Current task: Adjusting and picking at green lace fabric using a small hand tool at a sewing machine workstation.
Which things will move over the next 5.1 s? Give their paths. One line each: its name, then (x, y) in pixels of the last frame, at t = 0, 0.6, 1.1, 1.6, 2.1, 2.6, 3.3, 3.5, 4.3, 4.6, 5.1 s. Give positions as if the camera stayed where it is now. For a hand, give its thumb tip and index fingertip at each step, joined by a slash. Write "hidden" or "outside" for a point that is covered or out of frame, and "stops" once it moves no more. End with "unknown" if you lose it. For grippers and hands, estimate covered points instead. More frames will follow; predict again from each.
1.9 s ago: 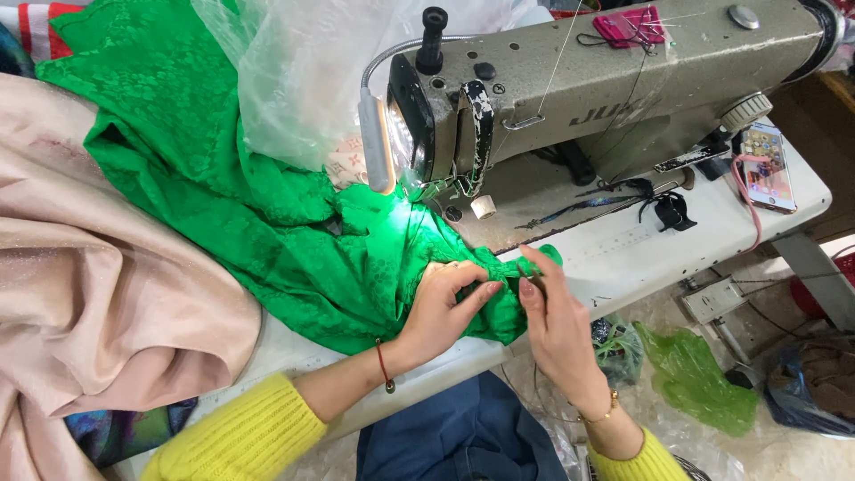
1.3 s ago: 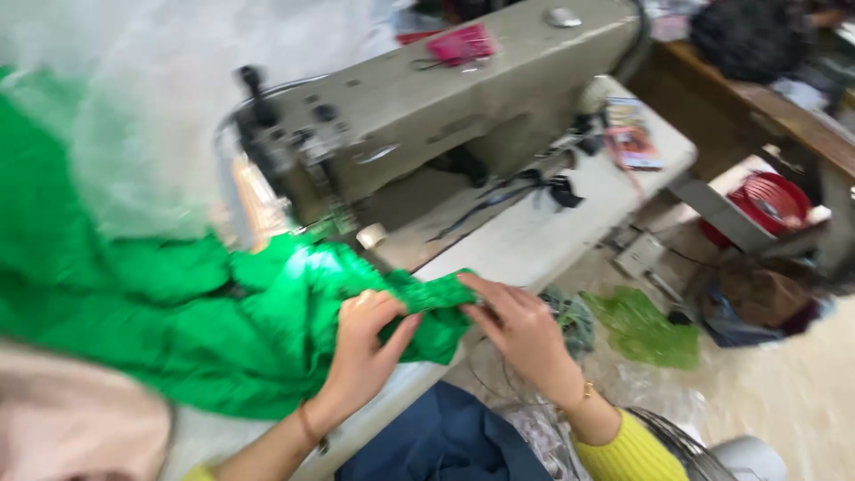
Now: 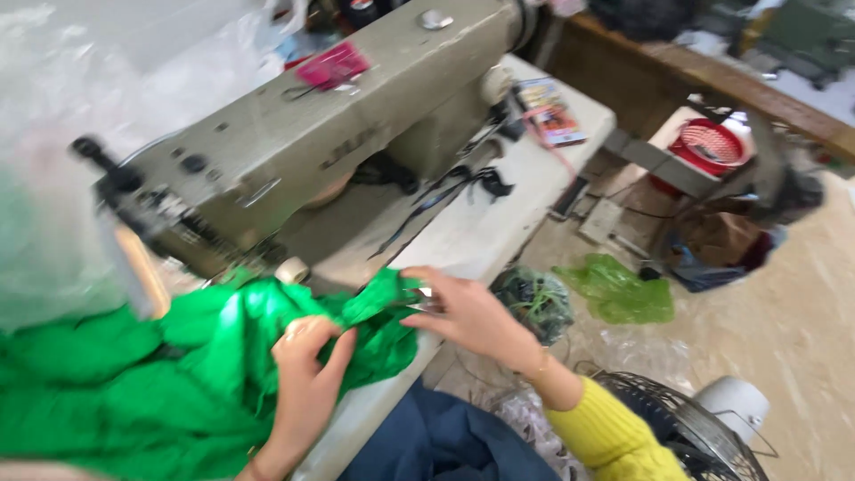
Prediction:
green lace fabric: (147, 363) (97, 374) stops
small metal thread snips: (426, 299) (401, 318) (413, 331) (407, 327) (375, 321) (375, 320) (372, 321) (370, 320) (364, 319) (359, 319) (369, 316)
left hand: (354, 331)/(341, 354) (355, 327)/(350, 338) (348, 322)/(351, 333) (351, 324)/(354, 331) (350, 324)/(356, 334) (349, 326)/(355, 337) stops
right hand: (403, 324)/(402, 276) (379, 312)/(374, 303) (401, 309)/(397, 312) (405, 333)/(381, 305) (382, 334)/(363, 312) (385, 333)/(363, 312) (382, 333)/(357, 313) (376, 331)/(354, 314) (362, 328)/(352, 315) (357, 326)/(354, 319) (362, 327)/(370, 310)

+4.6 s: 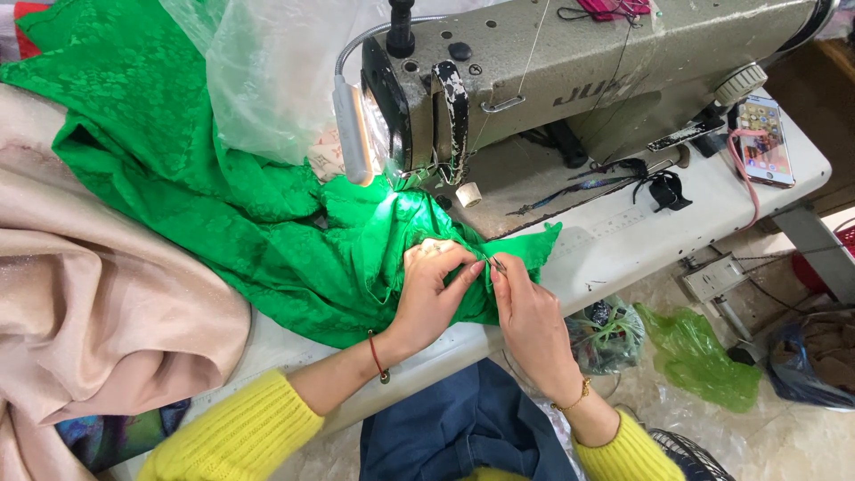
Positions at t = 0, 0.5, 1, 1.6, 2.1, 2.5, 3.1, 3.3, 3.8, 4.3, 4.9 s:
small metal thread snips: (498, 267) (508, 269) (557, 265) (563, 270) (578, 260) (574, 252) (597, 238) (593, 244) (560, 283) (549, 280) (558, 264)
left hand: (483, 264)/(479, 276) (486, 267)/(481, 277) (487, 269)/(482, 277) (485, 265)/(482, 276) (475, 257)/(474, 268) (488, 282)/(471, 285) (464, 272)/(467, 229) (462, 276)/(485, 251) (477, 286)/(479, 283) (486, 279)/(473, 266) (485, 271)/(484, 266)
right hand: (495, 273)/(491, 265) (499, 276)/(508, 263) (508, 267)/(543, 229) (523, 277)/(536, 236) (546, 263)/(546, 255) (533, 243)/(532, 249) (574, 226)/(563, 236) (565, 235)/(556, 244) (526, 277)/(525, 245) (522, 273)/(529, 279) (526, 250)/(536, 257)

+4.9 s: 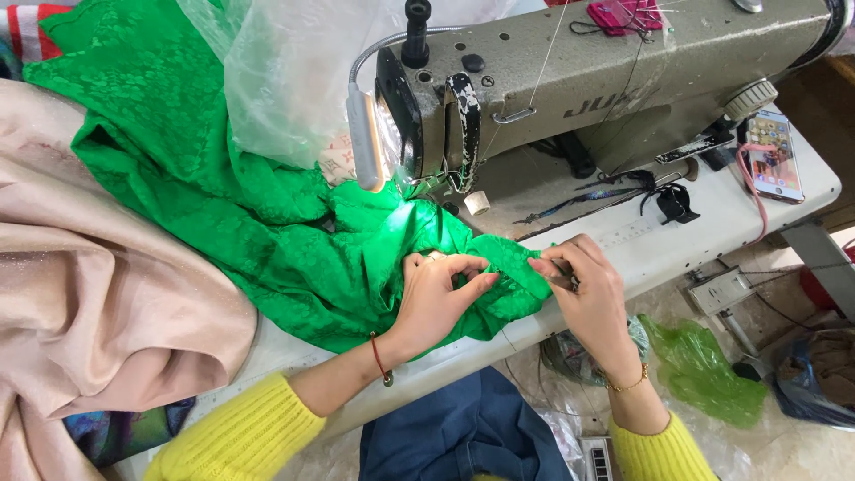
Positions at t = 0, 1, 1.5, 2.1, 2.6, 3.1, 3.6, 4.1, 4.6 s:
small metal thread snips: (565, 273) (528, 291) (513, 287) (511, 281) (509, 280) (513, 266) (543, 286) (535, 307) (520, 284)
right hand: (533, 258)/(543, 265) (527, 299)/(506, 279) (512, 301)/(500, 269) (516, 297)/(501, 264) (512, 295)/(501, 264) (514, 277)/(513, 288) (518, 265)/(515, 261) (517, 284)/(511, 279) (519, 294)/(507, 269)

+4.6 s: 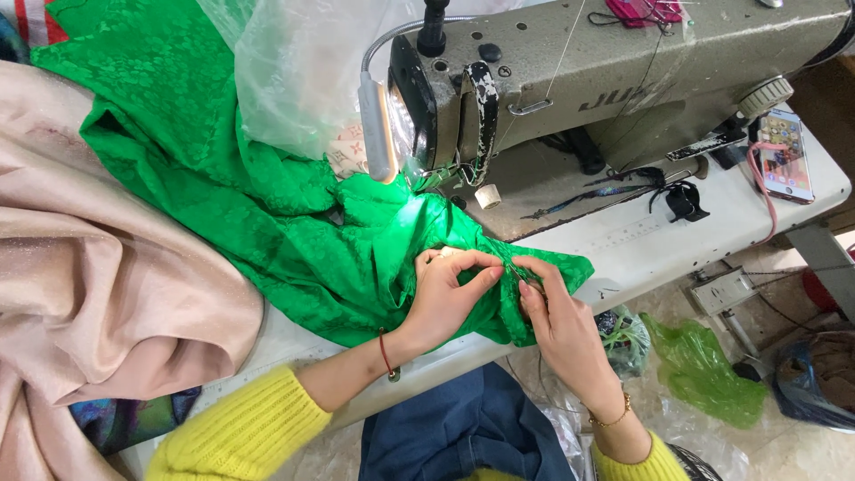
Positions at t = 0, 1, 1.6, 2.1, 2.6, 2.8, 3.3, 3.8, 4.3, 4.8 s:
small metal thread snips: (529, 279) (525, 279) (524, 278) (546, 274) (566, 287) (582, 296) (591, 295) (581, 289) (576, 262) (577, 248)
left hand: (500, 270)/(504, 270) (502, 270)/(506, 272) (502, 272)/(505, 273) (501, 280)/(503, 279) (504, 292)/(503, 290) (520, 291)/(496, 267) (510, 293)/(493, 281) (480, 271)/(487, 264) (506, 280)/(496, 282) (486, 280)/(490, 269)
right hand: (528, 289)/(516, 264) (528, 291)/(515, 267) (523, 288)/(516, 268) (537, 273)/(538, 255) (542, 266)/(548, 270) (548, 270)/(556, 270) (547, 269)/(558, 277) (562, 269)/(554, 246) (529, 245)/(535, 252) (531, 238)/(535, 252)

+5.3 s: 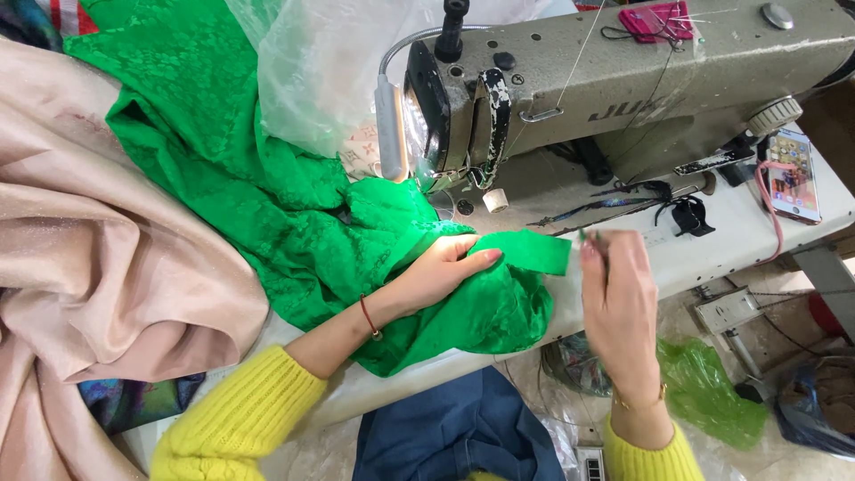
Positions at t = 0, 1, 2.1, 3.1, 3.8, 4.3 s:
small metal thread snips: (592, 249) (522, 275) (516, 272) (527, 272) (512, 272) (508, 274)
left hand: (501, 257)/(497, 270) (494, 278)/(487, 279) (499, 279)/(492, 280) (494, 280)/(500, 277) stops
right hand: (597, 239)/(589, 242) (525, 286)/(512, 262) (522, 286)/(507, 263) (512, 275)/(524, 267) (508, 280)/(520, 285) (498, 281)/(518, 290)

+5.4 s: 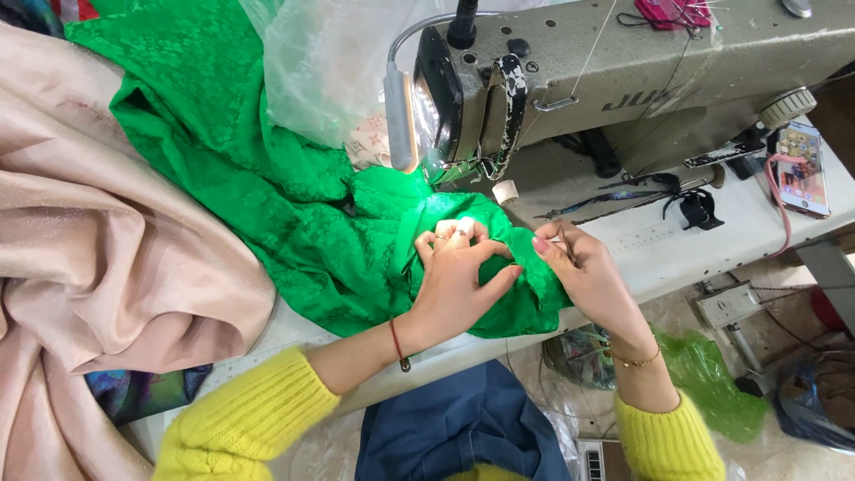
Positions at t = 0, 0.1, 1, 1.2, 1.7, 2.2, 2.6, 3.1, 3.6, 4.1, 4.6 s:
small metal thread snips: (565, 243) (564, 243) (563, 246) (567, 242) (617, 275) (543, 287) (535, 282) (531, 281) stops
left hand: (516, 270)/(508, 258) (516, 267)/(511, 257) (514, 267)/(509, 266) (516, 274)/(512, 274) (508, 271)/(507, 267) (510, 268)/(509, 267) (507, 272)/(504, 270) (503, 270)/(501, 265) (504, 274)/(503, 271) stops
right hand: (541, 240)/(533, 245) (539, 240)/(532, 244) (536, 241)/(536, 244) (542, 242)/(545, 236) (609, 248)/(585, 227) (545, 294)/(530, 267) (534, 290)/(525, 263) (530, 290)/(521, 258) stops

